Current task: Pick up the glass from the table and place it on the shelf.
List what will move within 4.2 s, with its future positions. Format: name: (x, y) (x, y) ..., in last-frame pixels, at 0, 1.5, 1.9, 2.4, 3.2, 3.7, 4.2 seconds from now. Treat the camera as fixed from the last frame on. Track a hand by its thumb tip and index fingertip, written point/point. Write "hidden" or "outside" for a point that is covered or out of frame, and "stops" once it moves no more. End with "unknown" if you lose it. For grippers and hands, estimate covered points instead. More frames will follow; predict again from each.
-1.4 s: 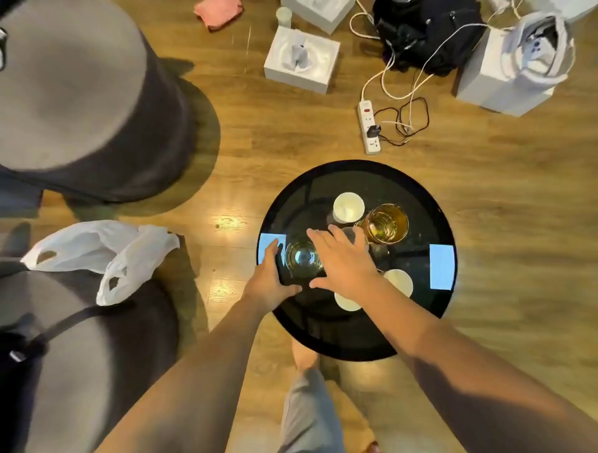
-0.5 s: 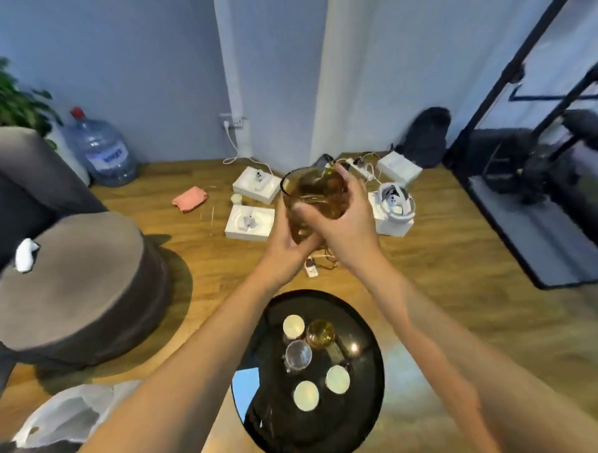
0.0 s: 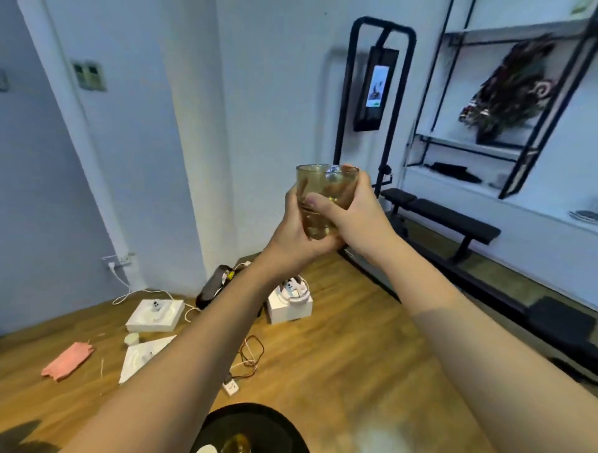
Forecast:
smoky tinted glass tumbler: (325, 199) outside outside outside outside outside outside
left hand: (343, 238)/(313, 185) outside outside outside outside outside outside
right hand: (306, 197)/(337, 168) outside outside outside outside outside outside

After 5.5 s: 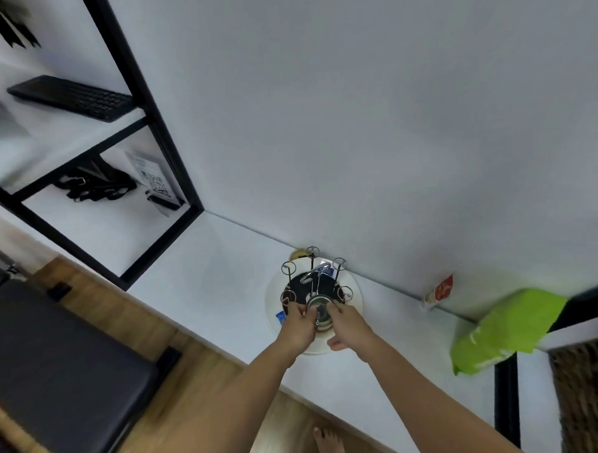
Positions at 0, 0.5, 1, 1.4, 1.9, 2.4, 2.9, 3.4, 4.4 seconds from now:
smoky tinted glass tumbler: (320, 312) (316, 317) (315, 326) (315, 326) (315, 326) (315, 326) hidden hidden hidden
left hand: (313, 306)/(310, 313) (308, 310)/(305, 316) (301, 274)/(288, 273) (258, 73)/outside unknown
right hand: (329, 303)/(322, 309) (325, 312)/(322, 316) (316, 278)/(328, 299) (273, 92)/(282, 53) unknown

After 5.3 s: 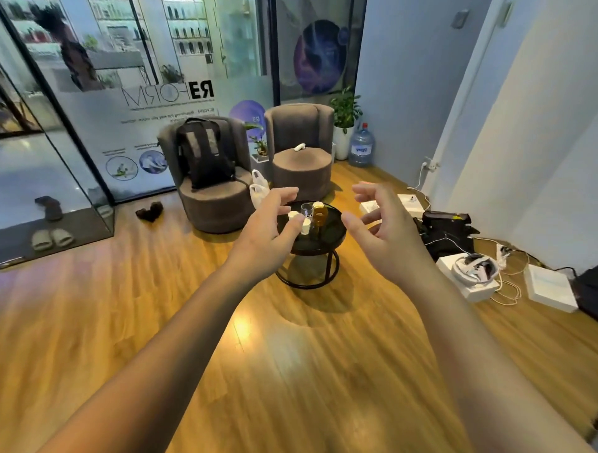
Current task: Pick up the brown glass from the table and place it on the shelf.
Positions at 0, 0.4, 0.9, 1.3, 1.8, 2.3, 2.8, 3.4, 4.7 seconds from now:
amber glass with brown band: (320, 217) (320, 217) (320, 217) (320, 217) (320, 217) (320, 217) (326, 205) (353, 109) (477, 100)
left hand: (300, 212)/(296, 187) (303, 181)/(299, 164) (318, 179)/(311, 163) (319, 190)/(311, 177) (318, 207)/(314, 203) (318, 213)/(316, 207) (322, 201)/(320, 194) (359, 118)/(353, 113) (465, 110)/(481, 92)
right hand: (344, 212)/(353, 186) (330, 181)/(337, 163) (332, 169)/(336, 157) (326, 177)/(330, 169) (321, 205)/(328, 195) (318, 217)/(326, 206) (322, 200)/(331, 194) (345, 96)/(360, 88) (444, 87)/(487, 82)

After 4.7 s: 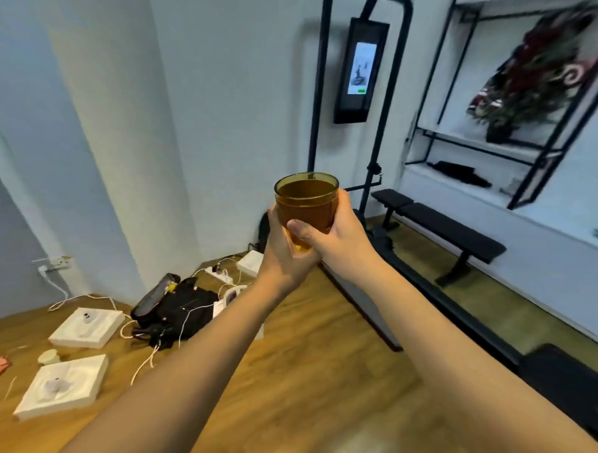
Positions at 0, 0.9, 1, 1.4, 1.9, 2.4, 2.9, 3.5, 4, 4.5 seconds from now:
amber glass with brown band: (306, 207) outside outside outside outside outside outside outside outside outside
left hand: (337, 232)/(300, 196) outside outside outside outside outside outside outside outside outside
right hand: (290, 221)/(319, 185) outside outside outside outside outside outside outside outside outside

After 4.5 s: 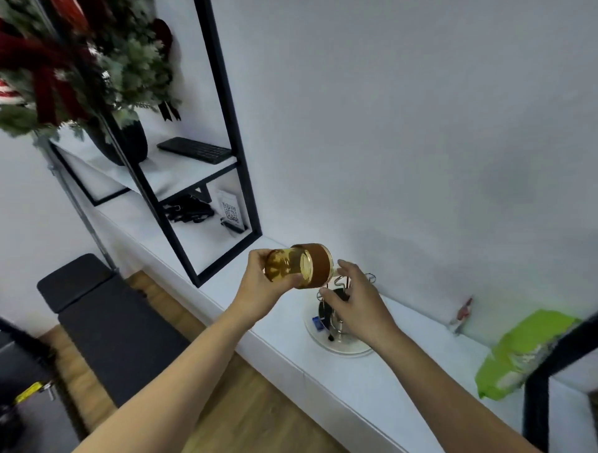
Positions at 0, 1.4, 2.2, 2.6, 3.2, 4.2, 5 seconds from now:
amber glass with brown band: (299, 265) (316, 285) (319, 285) (282, 248) (282, 248) hidden hidden
left hand: (300, 276)/(276, 254) (320, 309)/(325, 284) (324, 309)/(332, 281) (333, 213)/(340, 198) (308, 87)/(301, 35) outside unknown
right hand: (322, 287)/(335, 261) (328, 290)/(320, 294) (329, 287)/(323, 293) (337, 220)/(342, 215) (319, 113)/(337, 61) outside unknown

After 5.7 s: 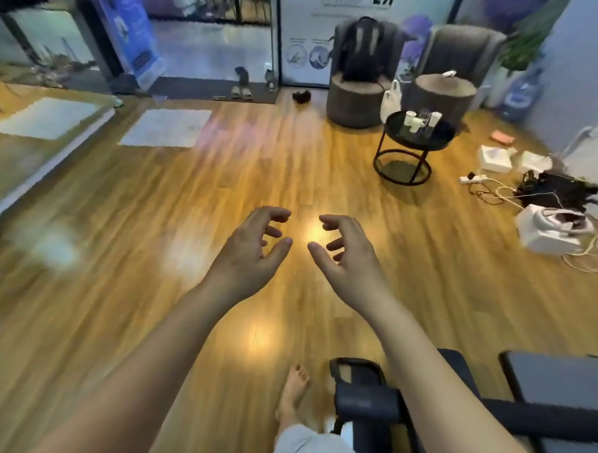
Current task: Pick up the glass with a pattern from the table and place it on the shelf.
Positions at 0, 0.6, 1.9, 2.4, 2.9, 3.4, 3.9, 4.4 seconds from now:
clear patterned glass: (423, 117) (423, 117) (423, 117) (423, 117) (423, 117) (425, 117) (431, 108) (469, 57)
left hand: (291, 233)/(292, 212) (361, 117)/(365, 103) (425, 49)/(429, 43) (428, 70)/(430, 65) (429, 98)/(432, 94) (424, 115)/(431, 110) (434, 103)/(436, 99) (472, 49)/(476, 43)
right hand: (313, 240)/(323, 215) (373, 125)/(384, 115) (432, 53)/(440, 49) (435, 69)/(441, 67) (433, 97)/(436, 99) (432, 114)/(430, 117) (437, 108)/(434, 109) (476, 60)/(466, 59)

